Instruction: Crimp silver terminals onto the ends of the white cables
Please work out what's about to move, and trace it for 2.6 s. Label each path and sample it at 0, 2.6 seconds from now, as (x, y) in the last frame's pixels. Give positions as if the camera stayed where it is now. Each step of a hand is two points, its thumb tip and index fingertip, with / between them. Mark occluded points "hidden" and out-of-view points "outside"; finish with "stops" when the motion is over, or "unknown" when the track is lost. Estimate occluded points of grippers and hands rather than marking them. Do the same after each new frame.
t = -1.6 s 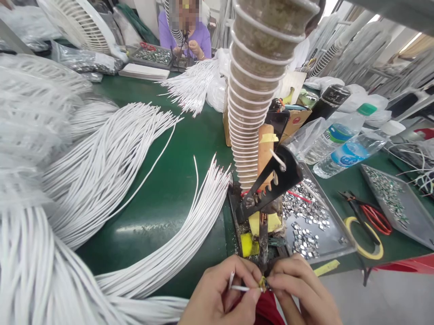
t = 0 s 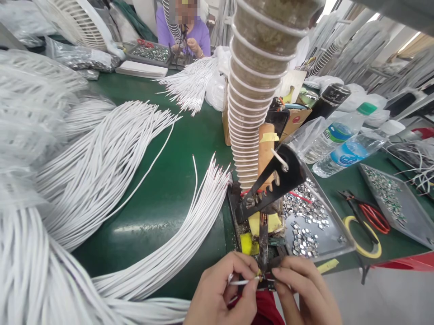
handful of white cables: (236, 283) (239, 295)
left hand: (250, 280)/(252, 291) (268, 289)/(253, 297)
right hand: (281, 278)/(274, 280) (274, 287)/(269, 283)

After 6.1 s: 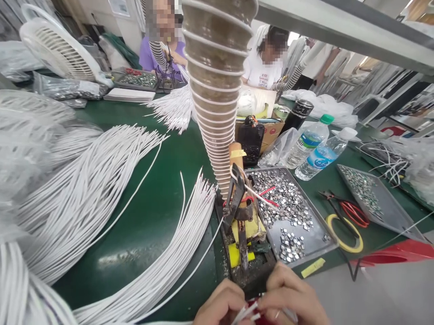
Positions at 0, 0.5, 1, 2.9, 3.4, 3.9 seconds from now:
handful of white cables: (244, 315) (232, 311) (221, 307) (248, 309) (237, 307) (228, 305)
small silver terminal: hidden (283, 235) (256, 293) hidden hidden hidden
right hand: (272, 316)/(257, 310) (284, 231)/(284, 238) (262, 292)/(257, 292) (262, 304)/(262, 307) (283, 259)/(274, 255) (288, 243)/(285, 246)

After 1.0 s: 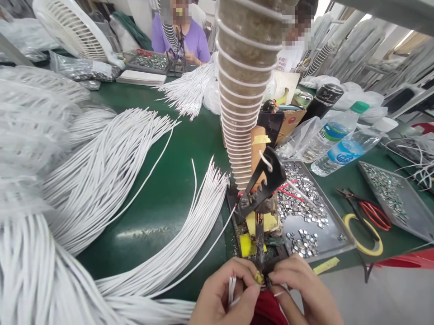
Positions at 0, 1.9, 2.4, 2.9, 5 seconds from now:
handful of white cables: (232, 292) (259, 298) (248, 294) (238, 291) (231, 286)
small silver terminal: hidden hidden hidden (294, 237) (265, 274)
right hand: (272, 283)/(269, 283) (274, 295)/(274, 298) (295, 253)/(285, 248) (301, 238)/(297, 241) (273, 276)/(270, 284)

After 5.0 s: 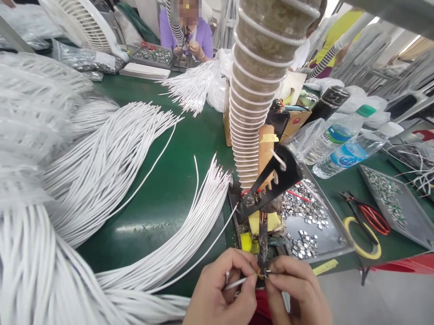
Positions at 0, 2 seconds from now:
handful of white cables: (233, 283) (237, 296)
left hand: (260, 280)/(254, 288) (254, 279)/(250, 299)
right hand: (274, 275)/(270, 283) (296, 250)/(290, 250)

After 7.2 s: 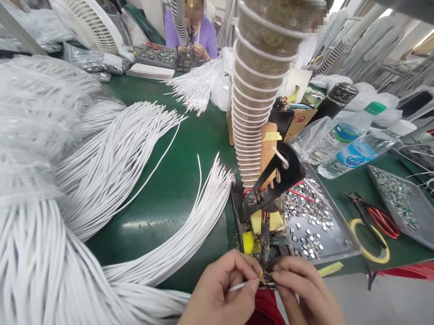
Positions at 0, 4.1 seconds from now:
right hand: (278, 282)/(272, 282) (300, 241)/(298, 245)

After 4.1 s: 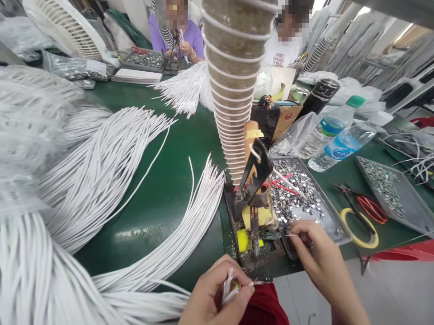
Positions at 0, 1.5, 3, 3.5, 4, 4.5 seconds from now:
handful of white cables: hidden (224, 270) (250, 311) (242, 300) (236, 290) (230, 283)
small silver terminal: (288, 232) (261, 269) hidden hidden hidden hidden
small silver terminal: hidden hidden hidden (283, 227) (275, 270) (260, 281)
right hand: (293, 234)/(291, 238) (267, 268)/(264, 275) (268, 317)/(257, 312) (286, 226)/(282, 229) (282, 270)/(278, 276) (269, 282)/(263, 286)

